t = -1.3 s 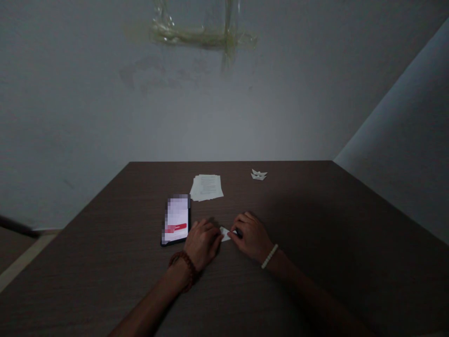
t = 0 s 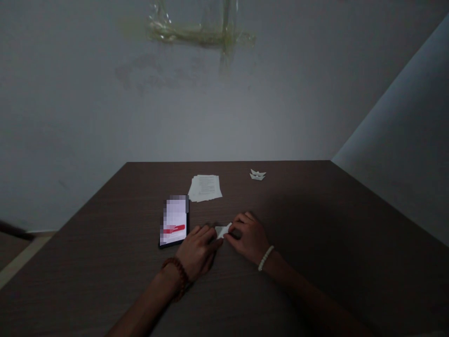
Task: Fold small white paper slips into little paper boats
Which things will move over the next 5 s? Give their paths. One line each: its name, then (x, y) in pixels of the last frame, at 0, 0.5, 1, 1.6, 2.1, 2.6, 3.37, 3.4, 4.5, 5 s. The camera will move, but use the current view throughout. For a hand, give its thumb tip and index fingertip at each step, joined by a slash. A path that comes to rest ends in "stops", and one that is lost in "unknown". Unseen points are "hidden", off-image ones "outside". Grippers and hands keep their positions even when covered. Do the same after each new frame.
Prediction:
small white paper slip: (222, 231) (223, 231) (222, 230) (222, 232) (221, 232) (223, 232) (226, 232) (226, 232) (233, 228) (232, 228)
left hand: (215, 249)/(224, 244) (215, 248)/(223, 245) (214, 248)/(221, 240) (215, 229)/(211, 231) (206, 223)/(209, 225) (216, 234)/(218, 229) (218, 235)/(217, 239) (218, 235)/(218, 239) (225, 236)/(224, 241) (225, 235)/(224, 240)
right hand: (226, 236)/(229, 233) (234, 225)/(235, 228) (236, 238)/(227, 238) (230, 252)/(227, 249) (230, 251)/(225, 248) (227, 242)/(231, 239) (227, 234)/(227, 231) (227, 234)/(227, 232) (239, 240)/(236, 237) (236, 242)/(234, 242)

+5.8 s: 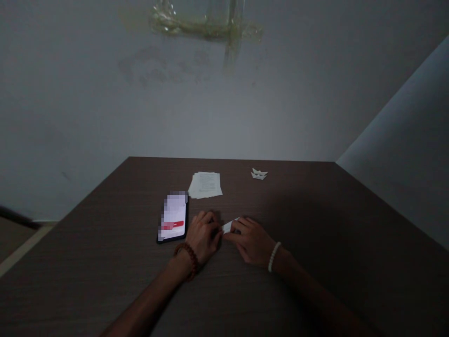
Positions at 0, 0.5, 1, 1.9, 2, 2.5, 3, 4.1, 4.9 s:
left hand: (220, 231)/(220, 235) (219, 230)/(221, 233) (217, 229)/(220, 233) (228, 242)/(227, 241) (227, 239)/(227, 241) (224, 242)/(224, 243) (224, 248)/(230, 244) (228, 251)/(236, 239) (219, 238)/(232, 228)
right hand: (236, 243)/(224, 240) (239, 245)/(227, 242) (240, 236)/(235, 231) (238, 242)/(232, 232) (240, 239)/(232, 232) (237, 236)/(237, 236) (237, 234)/(237, 236) (237, 233)/(237, 231) (236, 230)/(235, 226)

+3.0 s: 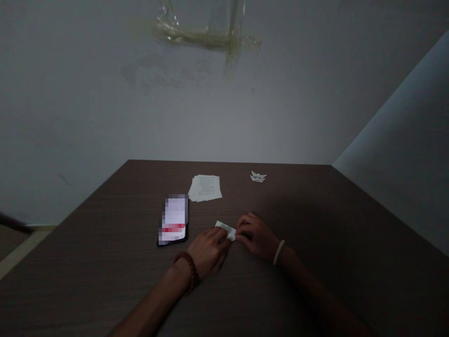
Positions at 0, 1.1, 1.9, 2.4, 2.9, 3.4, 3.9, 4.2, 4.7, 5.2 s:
left hand: (224, 251)/(231, 247) (229, 254)/(236, 243) (220, 241)/(233, 232) (220, 235)/(223, 234) (219, 239)/(220, 245) (221, 239)/(222, 238) (224, 235)/(223, 240) (221, 233)/(222, 239) (221, 229)/(220, 228) (219, 234)/(220, 232)
right hand: (237, 237)/(238, 239) (238, 236)/(237, 234) (236, 233)/(236, 229) (235, 232)/(235, 234) (240, 236)/(234, 237) (234, 239)/(232, 232) (233, 234)/(232, 237) (241, 230)/(238, 231) (237, 232)/(235, 233) (236, 237)/(237, 241)

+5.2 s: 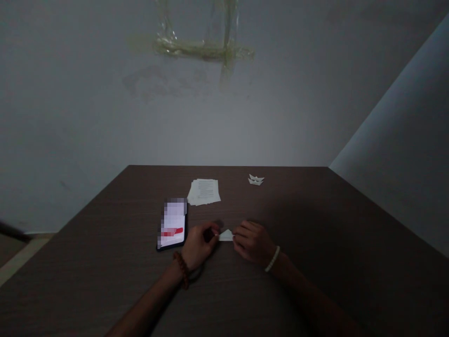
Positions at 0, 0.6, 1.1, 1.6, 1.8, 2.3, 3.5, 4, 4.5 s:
left hand: (218, 237)/(219, 235) (217, 234)/(216, 231) (216, 236)/(219, 230) (215, 237)/(219, 239) (216, 238)/(222, 238) (216, 239)/(222, 243) (213, 242)/(216, 243) (212, 246)/(213, 247) (223, 252)/(225, 238)
right hand: (235, 240)/(236, 243) (235, 243)/(234, 244) (233, 250)/(228, 247) (229, 248)/(222, 242) (230, 247)/(223, 244) (229, 246)/(223, 243) (228, 245)/(222, 242) (227, 246)/(220, 240) (233, 247)/(226, 236)

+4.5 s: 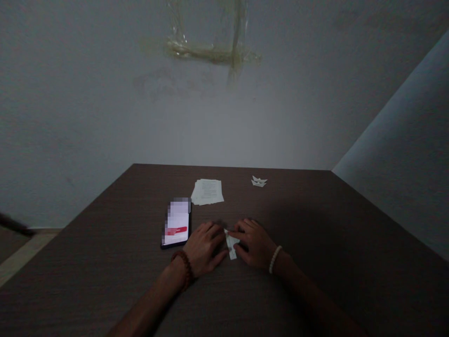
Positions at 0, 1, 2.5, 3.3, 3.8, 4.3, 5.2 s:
left hand: (226, 252)/(228, 238) (227, 253)/(233, 246) (217, 242)/(222, 243) (214, 238)/(219, 238) (214, 239)/(219, 239) (212, 237)/(219, 238) (222, 250)/(222, 244)
right hand: (236, 247)/(229, 236) (237, 245)/(232, 234) (234, 251)/(224, 245) (233, 252)/(227, 247) (234, 255)/(221, 245) (234, 253)/(224, 247) (237, 238)/(232, 232)

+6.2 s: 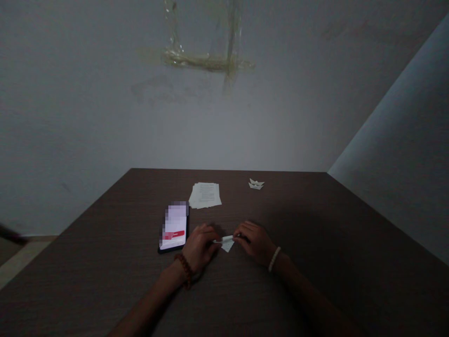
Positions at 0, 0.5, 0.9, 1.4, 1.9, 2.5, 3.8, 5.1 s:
left hand: (219, 243)/(221, 244) (216, 235)/(220, 236) (215, 233)/(212, 234) (217, 237)/(217, 240) (221, 239)/(221, 241) (221, 243)/(224, 239) (225, 250)/(227, 248) (223, 252)/(218, 256)
right hand: (234, 239)/(235, 239) (234, 243)/(233, 245) (230, 246)/(230, 249) (228, 246)/(229, 241) (227, 243)/(223, 239) (231, 240)/(230, 243) (230, 248)/(230, 244) (231, 247)/(235, 249)

